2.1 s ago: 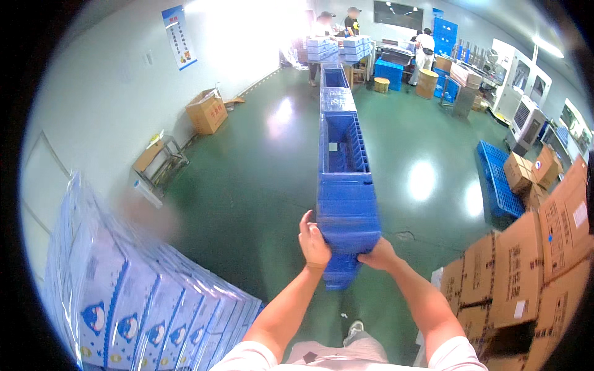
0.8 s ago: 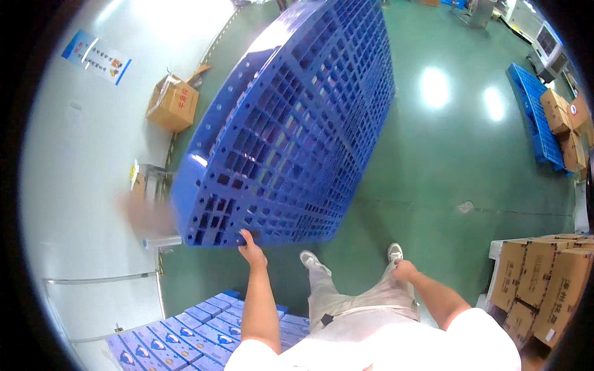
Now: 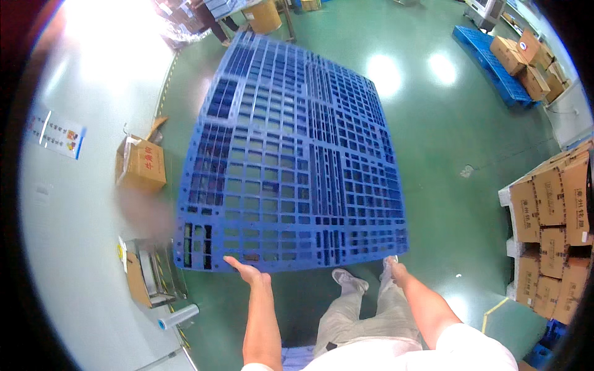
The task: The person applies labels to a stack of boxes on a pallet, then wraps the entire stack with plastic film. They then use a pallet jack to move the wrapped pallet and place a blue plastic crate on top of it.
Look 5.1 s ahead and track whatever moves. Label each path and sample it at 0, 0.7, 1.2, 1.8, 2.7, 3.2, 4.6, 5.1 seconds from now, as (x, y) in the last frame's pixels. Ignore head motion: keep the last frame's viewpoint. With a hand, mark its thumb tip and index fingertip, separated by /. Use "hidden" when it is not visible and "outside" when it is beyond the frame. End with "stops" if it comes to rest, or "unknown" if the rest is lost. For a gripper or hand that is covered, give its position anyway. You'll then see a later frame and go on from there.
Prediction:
blue plastic pallet: (311, 153) (311, 136) (316, 149) (237, 119) stops
roll of clear stretch film: (179, 316) (179, 316) (179, 316) (179, 316) (179, 316) outside (214, 201) (225, 186)
left hand: (224, 257)/(240, 248) (256, 266)/(268, 257) (270, 263)/(282, 258) (360, 317)/(363, 321) outside outside (156, 209)/(165, 210) (178, 192)/(187, 194)
right hand: (388, 257)/(390, 263) (417, 203)/(403, 206) (421, 209)/(405, 217) (396, 229)/(403, 230) (173, 251)/(177, 250) (237, 296)/(241, 297) (157, 333)/(161, 338) (152, 246)/(156, 251)

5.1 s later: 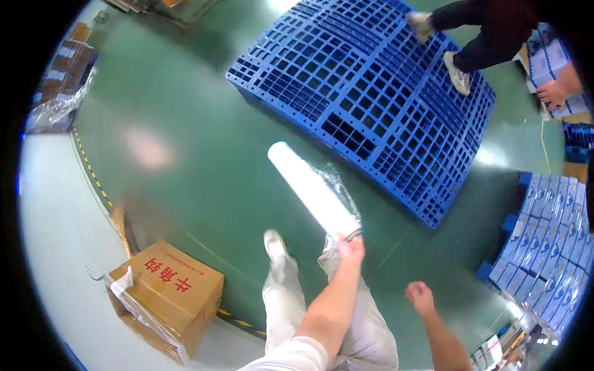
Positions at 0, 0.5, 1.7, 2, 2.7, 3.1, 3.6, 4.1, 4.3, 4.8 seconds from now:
roll of clear stretch film: (314, 190) (329, 180) (314, 195) (321, 187) (339, 176) (334, 173) (332, 167) (370, 185) (370, 150) (339, 177)
left hand: (337, 232)/(346, 225) (279, 175)/(272, 170) (296, 189)/(307, 184) (296, 175)/(301, 176) (373, 133)/(374, 128) (391, 132)/(389, 123) (375, 135)/(377, 127) (339, 126)/(337, 129) (307, 203)/(313, 206) (328, 173)/(326, 182)
right hand: (409, 289)/(408, 289) (370, 211)/(376, 211) (327, 201)/(327, 198) (339, 192)/(340, 191) (420, 160)/(422, 154) (399, 195)/(402, 181) (373, 196)/(371, 201) (411, 204)/(420, 199) (368, 181)/(376, 167) (344, 145)/(343, 141)

